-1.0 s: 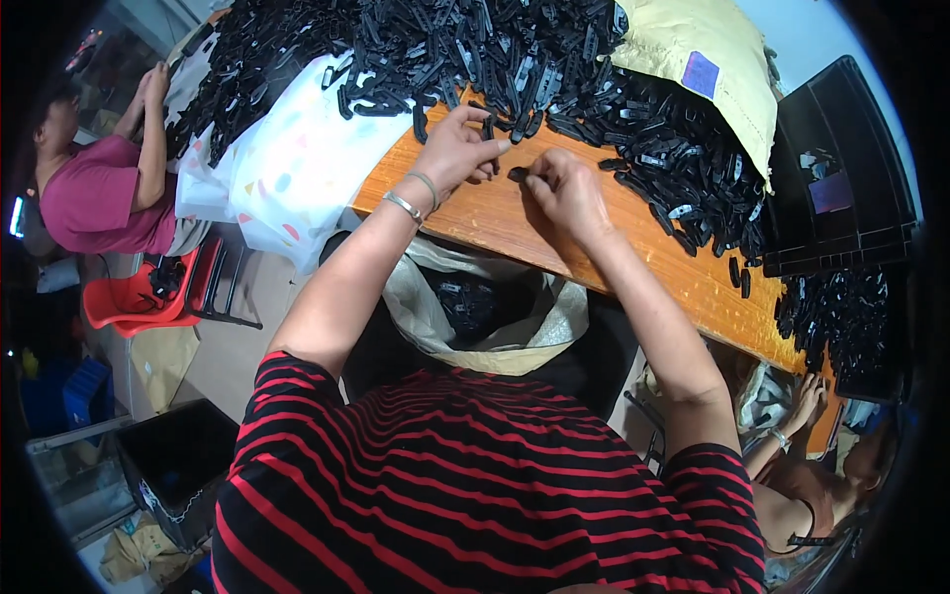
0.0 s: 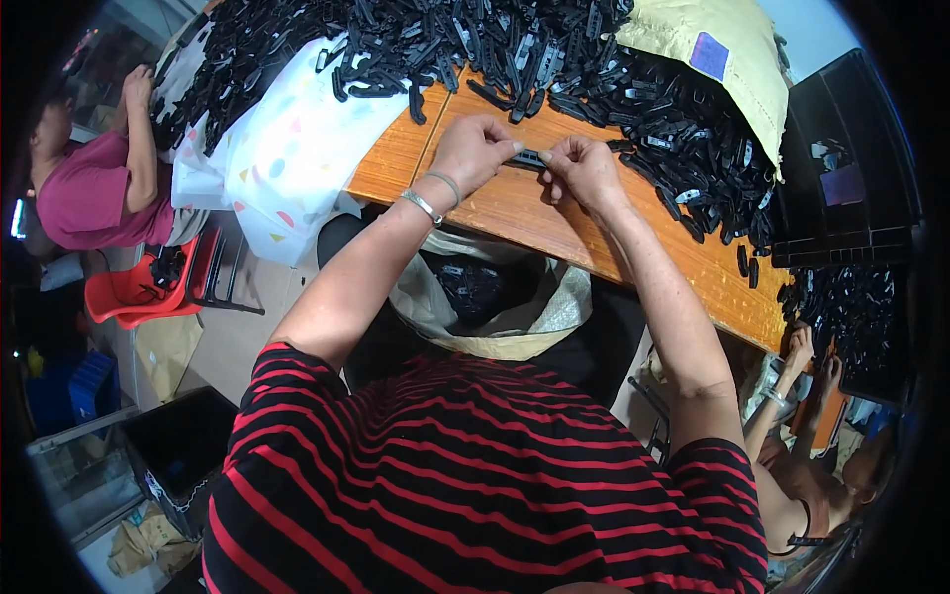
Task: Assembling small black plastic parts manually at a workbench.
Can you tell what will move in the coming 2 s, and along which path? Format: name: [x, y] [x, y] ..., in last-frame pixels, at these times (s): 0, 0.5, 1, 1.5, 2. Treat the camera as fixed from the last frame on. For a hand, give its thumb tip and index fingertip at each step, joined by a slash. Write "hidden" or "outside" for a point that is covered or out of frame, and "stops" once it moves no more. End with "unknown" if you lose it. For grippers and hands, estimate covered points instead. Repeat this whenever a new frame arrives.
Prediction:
black plastic clip base: [527, 163] [524, 213] hidden hidden hidden
black plastic clip with metal insert: [527, 156] [524, 208] hidden hidden hidden
black plastic clip with metal insert: hidden hidden [495, 109] [495, 127] [494, 134]
black plastic clip base: hidden hidden [539, 112] [532, 144] [511, 158]
left hand: [519, 144]/[507, 145] [511, 171]/[498, 163] [482, 104]/[482, 95] [486, 133]/[483, 121] [487, 143]/[483, 139]
right hand: [541, 149]/[550, 160] [540, 186]/[561, 198] [549, 115]/[546, 104] [526, 146]/[529, 139] [516, 167]/[520, 150]

